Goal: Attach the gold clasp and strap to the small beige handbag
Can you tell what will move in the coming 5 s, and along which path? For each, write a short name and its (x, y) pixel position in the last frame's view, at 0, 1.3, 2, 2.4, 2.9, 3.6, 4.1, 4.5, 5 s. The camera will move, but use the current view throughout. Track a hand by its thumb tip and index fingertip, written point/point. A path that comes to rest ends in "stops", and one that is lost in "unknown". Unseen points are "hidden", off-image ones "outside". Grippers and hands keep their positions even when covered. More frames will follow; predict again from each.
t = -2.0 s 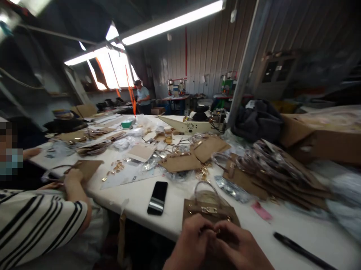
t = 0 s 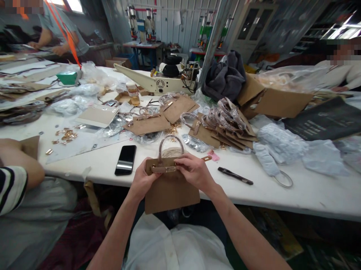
beige handbag panel with handle and straps: (171, 186) (169, 188) (172, 186) (172, 186) (172, 188) (175, 190) (174, 189) (176, 190) (176, 192)
left hand: (163, 170)/(157, 166) (155, 166)/(155, 170) (158, 165)/(157, 169) (159, 165)/(157, 169) (159, 166)/(156, 171) (158, 166)/(156, 171) (160, 165)/(157, 171) (161, 166)/(158, 172) (163, 167)/(158, 173)
right hand: (179, 166)/(173, 163) (175, 167)/(171, 168) (176, 167)/(172, 168) (175, 167)/(172, 168) (174, 168)/(173, 172) (172, 169)/(172, 174) (172, 170)/(175, 174) stops

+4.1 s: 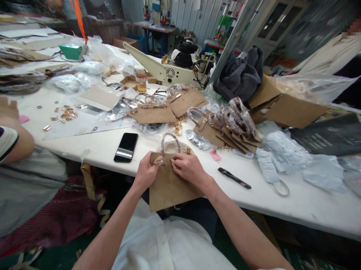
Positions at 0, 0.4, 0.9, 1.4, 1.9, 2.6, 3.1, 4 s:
left hand: (162, 157)/(158, 162) (163, 158)/(159, 163) (165, 159)/(160, 164) (163, 158)/(159, 162) (161, 158)/(159, 159) (172, 166)/(169, 161) (173, 166)/(170, 162) (173, 163)/(168, 159)
right hand: (174, 163)/(176, 168) (174, 164)/(176, 169) (173, 166)/(176, 170) (178, 158)/(183, 141) (176, 163)/(181, 153) (178, 162)/(183, 157) (178, 164)/(179, 160) (186, 164)/(184, 155)

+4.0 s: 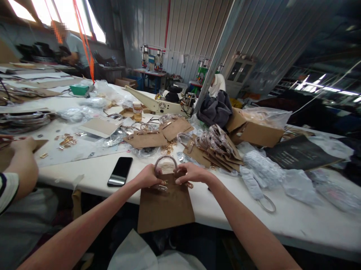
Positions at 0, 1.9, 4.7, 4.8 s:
beige handbag panel with handle and straps: (165, 202) (169, 197) (178, 223) (172, 226)
left hand: (165, 184)/(161, 180) (167, 181)/(159, 180) (162, 209)/(159, 202) (160, 209)/(157, 204)
right hand: (177, 183)/(175, 175) (167, 182)/(169, 173) (206, 199)/(200, 192) (199, 201)/(194, 196)

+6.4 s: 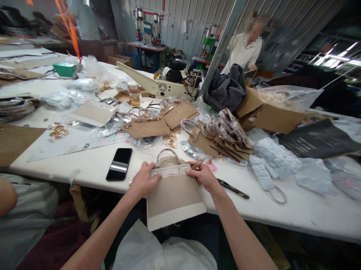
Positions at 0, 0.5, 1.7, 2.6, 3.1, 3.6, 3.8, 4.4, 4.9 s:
right hand: (187, 172)/(186, 164) (187, 171)/(185, 168) (191, 170)/(189, 160) (191, 169)/(191, 160) (189, 170)/(191, 161) (187, 170)/(190, 162) (186, 170)/(190, 162) (194, 162)/(203, 168) (149, 143)/(145, 144)

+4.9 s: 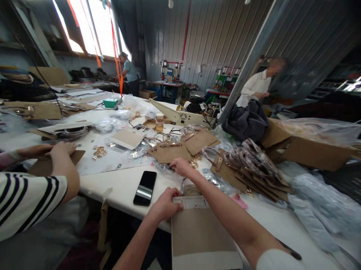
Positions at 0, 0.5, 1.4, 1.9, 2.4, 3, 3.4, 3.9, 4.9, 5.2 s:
beige handbag panel with handle and straps: (200, 235) (200, 234) (195, 227) (195, 226) (196, 233) (199, 229) (200, 230) (200, 232) stops
right hand: (174, 168)/(169, 168) (174, 172)/(172, 172) (172, 172)/(169, 171) (173, 172)/(169, 171) (172, 170)/(168, 169) (226, 186)/(226, 188) (226, 190)/(225, 192) (225, 195)/(224, 199) (223, 184)/(221, 182) (227, 185)/(224, 184)

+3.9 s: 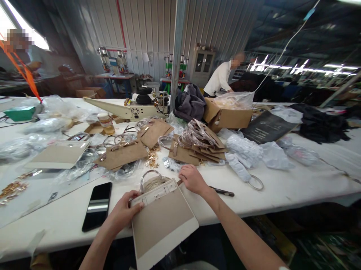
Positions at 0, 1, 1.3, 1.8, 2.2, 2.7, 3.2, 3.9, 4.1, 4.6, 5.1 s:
small silver backing plate: hidden hidden hidden hidden hidden hidden (183, 163) (177, 173) (167, 205) (162, 206) (160, 211)
left hand: (142, 203)/(140, 198) (141, 204)/(141, 198) (140, 205)/(141, 198) (140, 206)/(141, 199) (140, 207)/(141, 199) (140, 207)/(141, 199) (140, 207)/(141, 200) (142, 206)/(141, 200) (143, 205)/(141, 200) (148, 200)/(139, 204) (152, 194)/(140, 200)
right hand: (180, 176)/(180, 179) (180, 166)/(178, 165) (182, 166)/(181, 166) (181, 166)/(181, 166) (181, 166)/(182, 166) (180, 166)/(181, 166) (184, 162)/(184, 164) (180, 173)/(180, 175) (171, 199)/(170, 204) (166, 205)/(165, 209) (162, 210)/(161, 211)

